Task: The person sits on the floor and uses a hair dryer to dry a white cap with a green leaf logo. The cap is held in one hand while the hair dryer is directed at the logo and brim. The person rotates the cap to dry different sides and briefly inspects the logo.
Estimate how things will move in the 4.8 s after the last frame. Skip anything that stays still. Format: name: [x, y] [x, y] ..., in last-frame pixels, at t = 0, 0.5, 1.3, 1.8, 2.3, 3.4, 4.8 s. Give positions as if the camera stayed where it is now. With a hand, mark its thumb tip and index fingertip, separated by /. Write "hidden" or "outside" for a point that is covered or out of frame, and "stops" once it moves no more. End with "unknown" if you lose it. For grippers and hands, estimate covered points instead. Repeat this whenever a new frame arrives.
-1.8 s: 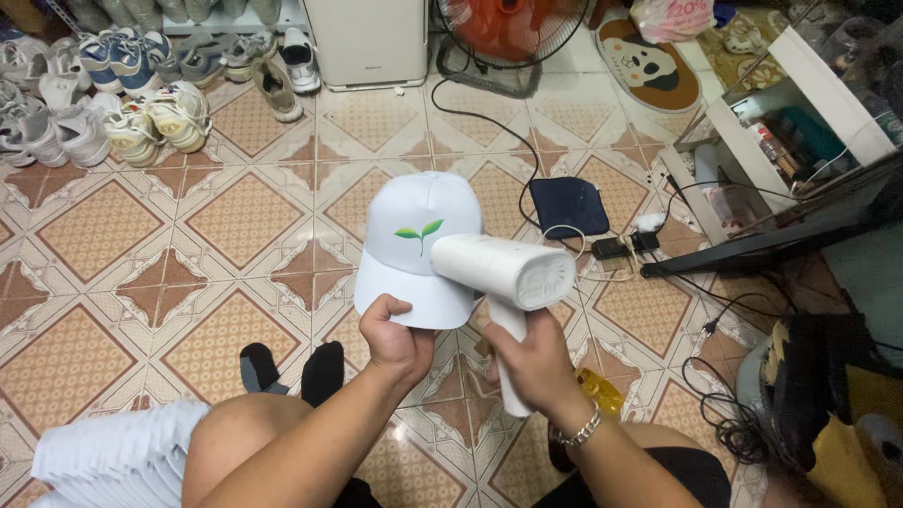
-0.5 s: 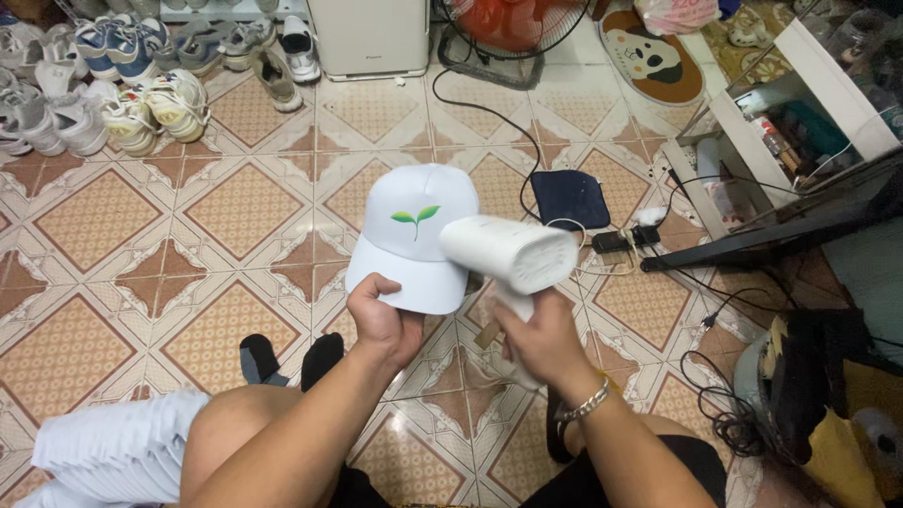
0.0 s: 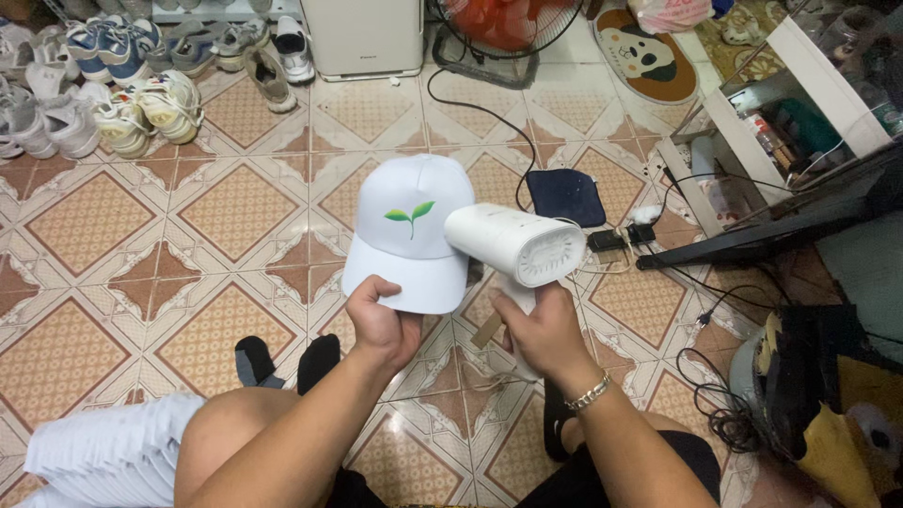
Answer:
white cap with green leaf logo: [409, 234] [412, 234] [406, 242] [402, 236] [409, 237] [468, 263] [454, 260]
white handheld steamer (dryer): [516, 253] [505, 252] [490, 251] [482, 267] [504, 256] [604, 212] [537, 278]
left hand: [393, 281]/[405, 246] [395, 284]/[407, 249] [399, 285]/[417, 258] [386, 282]/[400, 254] [390, 282]/[403, 253] [426, 312]/[455, 270] [447, 316]/[438, 274]
right hand: [493, 298]/[498, 302] [487, 300]/[489, 288] [483, 299]/[481, 276] [480, 313]/[477, 282] [497, 302]/[497, 269] [503, 254]/[556, 228] [538, 320]/[540, 297]

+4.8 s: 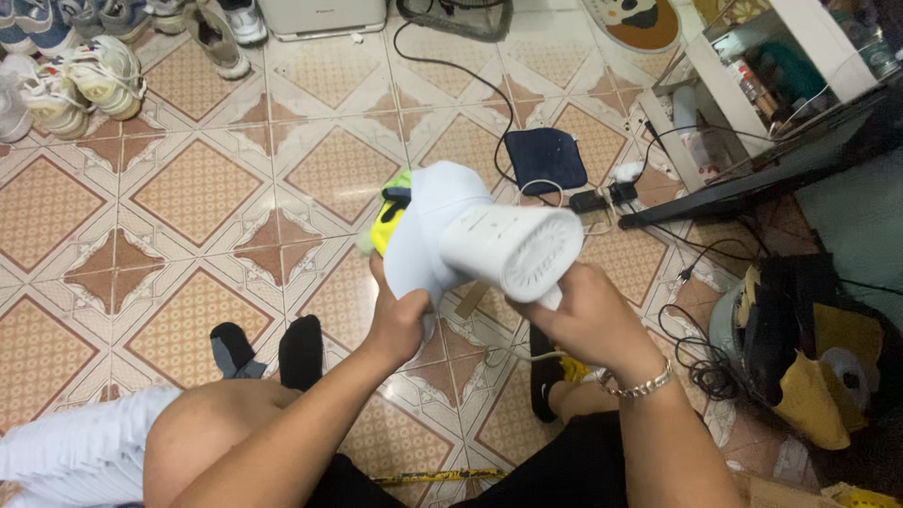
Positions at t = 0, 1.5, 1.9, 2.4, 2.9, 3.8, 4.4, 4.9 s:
white cap with green leaf logo: [427, 237] [430, 244] [430, 256] [427, 267] [427, 262] [437, 264] [435, 262] [428, 246]
white handheld steamer (dryer): [514, 254] [507, 244] [503, 260] [503, 259] [487, 286] [511, 230] [512, 235] [521, 223]
left hand: [422, 296]/[411, 252] [430, 301]/[439, 243] [414, 294]/[433, 278] [414, 301]/[429, 281] [412, 298]/[430, 280] [414, 297]/[429, 270] [414, 297]/[432, 278] [411, 294]/[423, 264]
right hand: [516, 299]/[517, 274] [505, 296]/[516, 282] [521, 306]/[516, 284] [520, 309]/[513, 278] [515, 328]/[507, 295] [518, 289]/[522, 270] [510, 291]/[512, 268] [505, 270]/[515, 260]

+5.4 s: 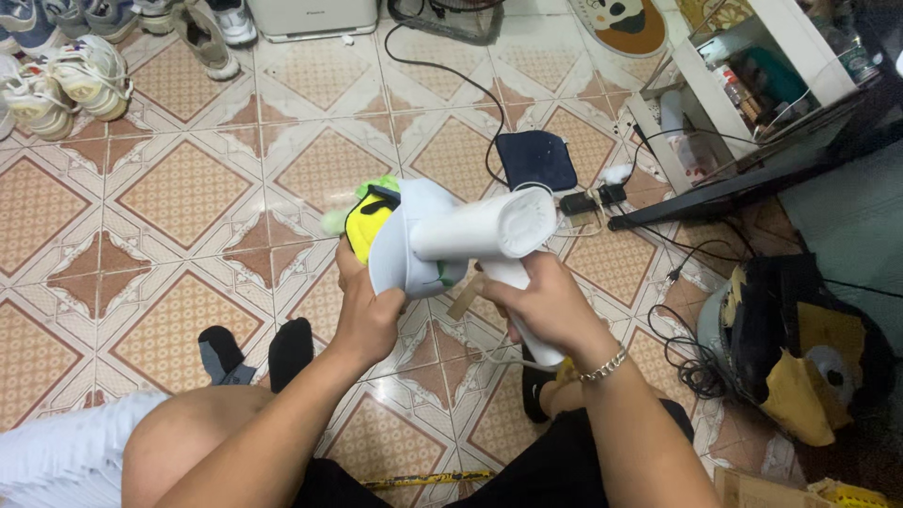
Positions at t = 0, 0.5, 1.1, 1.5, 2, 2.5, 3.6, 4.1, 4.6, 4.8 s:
white cap with green leaf logo: [409, 240] [409, 233] [404, 234] [406, 237] [412, 238] [410, 225] [403, 220] [396, 217] [367, 225] [367, 226]
white handheld steamer (dryer): [492, 237] [517, 216] [522, 225] [525, 221] [572, 198] [604, 190] [604, 205] [626, 212] [567, 216] [585, 209]
left hand: [398, 294]/[407, 272] [391, 289]/[403, 266] [374, 297]/[374, 247] [371, 299]/[368, 243] [378, 287]/[382, 293] [348, 282]/[379, 224] [340, 286]/[373, 224] [336, 283]/[370, 222] [327, 275]/[342, 221] [324, 279]/[339, 217]
right hand: [483, 282]/[488, 266] [499, 267]/[509, 249] [511, 272]/[511, 256] [508, 271]/[509, 258] [543, 241]/[550, 227] [604, 243]/[562, 223] [630, 268]/[593, 265] [594, 269]/[567, 231] [535, 261]/[545, 249] [543, 248]/[557, 231]

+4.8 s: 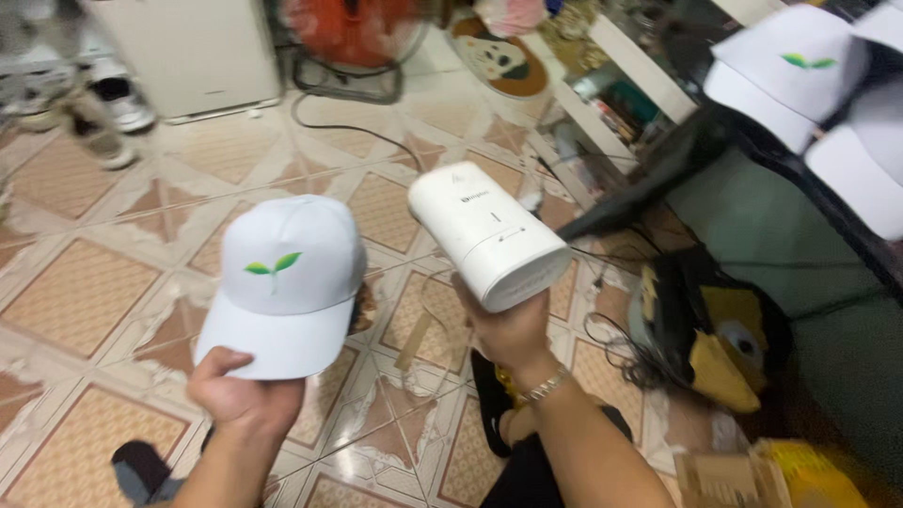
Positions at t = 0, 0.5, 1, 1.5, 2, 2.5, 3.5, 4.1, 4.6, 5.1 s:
white cap with green leaf logo: [282, 288] [285, 283] [287, 288] [322, 291] [334, 300] [339, 301] [338, 310] [320, 303] [308, 296] [296, 288]
white handheld steamer (dryer): [488, 240] [535, 227] [475, 240] [455, 251] [459, 246] [463, 240] [446, 255] [416, 285] [412, 277] [389, 307]
left hand: [239, 353]/[251, 283] [243, 357]/[253, 275] [241, 353]/[259, 282] [307, 331]/[311, 307] [318, 343]/[325, 305] [312, 349]/[327, 307] [309, 355]/[329, 308] [289, 351]/[305, 309] [293, 347]/[301, 308] [285, 349]/[290, 304]
right hand: [457, 281]/[468, 263] [486, 263]/[499, 243] [450, 276]/[473, 268] [435, 295]/[457, 286] [457, 288]/[455, 286] [482, 263]/[454, 270] [445, 292]/[446, 303] [412, 322]/[422, 324] [398, 323]/[406, 317] [377, 345]/[384, 328]

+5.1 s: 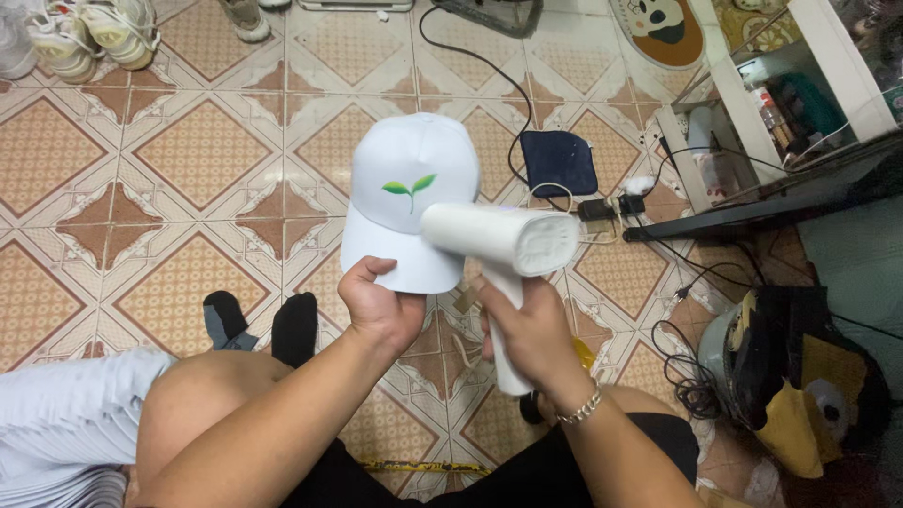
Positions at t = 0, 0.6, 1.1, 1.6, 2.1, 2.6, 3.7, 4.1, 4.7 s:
white cap with green leaf logo: [409, 205] [415, 206] [428, 220] [419, 211] [407, 204] [405, 203] [443, 222] [409, 207] [405, 196]
white handheld steamer (dryer): [501, 248] [545, 223] [558, 217] [525, 241] [494, 248] [528, 230] [597, 213] [507, 258] [537, 233]
left hand: [388, 259]/[397, 219] [386, 264]/[403, 219] [389, 264]/[410, 225] [380, 257]/[399, 218] [375, 258]/[389, 216] [374, 262]/[393, 217] [391, 275]/[420, 230] [368, 265]/[393, 217] [368, 265]/[387, 215]
right hand: [481, 281]/[487, 267] [514, 259]/[516, 271] [525, 254]/[529, 252] [500, 280]/[507, 272] [477, 286]/[481, 275] [496, 269]/[502, 271] [564, 248]/[561, 246] [486, 299]/[485, 307] [501, 272]/[501, 279]

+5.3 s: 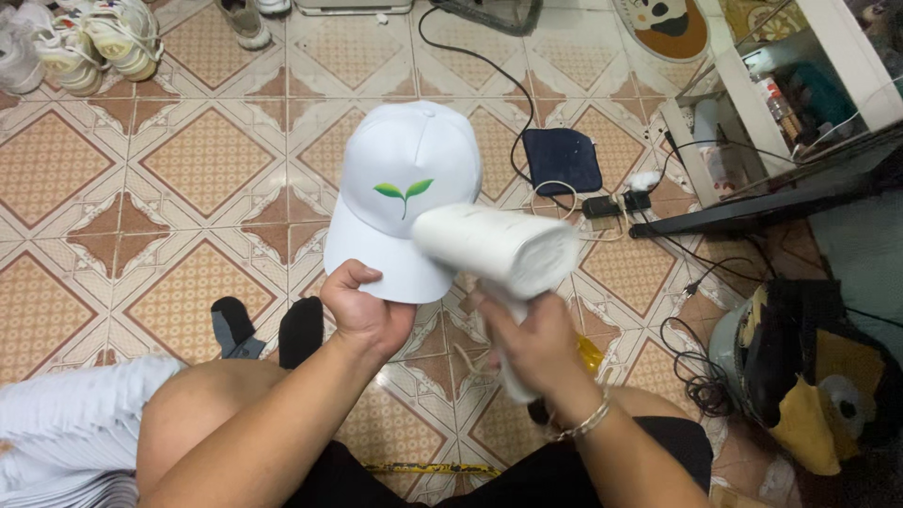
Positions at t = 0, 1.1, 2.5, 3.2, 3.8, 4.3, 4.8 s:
white cap with green leaf logo: [404, 203] [431, 229] [282, 192] [437, 371] outside outside outside
white handheld steamer (dryer): [498, 257] [620, 191] [371, 337] hidden hidden hidden hidden
left hand: [369, 270]/[386, 219] [361, 276]/[399, 228] [236, 256]/[258, 203] [419, 441]/[429, 401] outside outside outside/[405, 485]
right hand: [477, 303]/[481, 296] [581, 213]/[587, 221] [372, 326]/[371, 318] [472, 468]/[464, 445] outside outside outside/[581, 506]

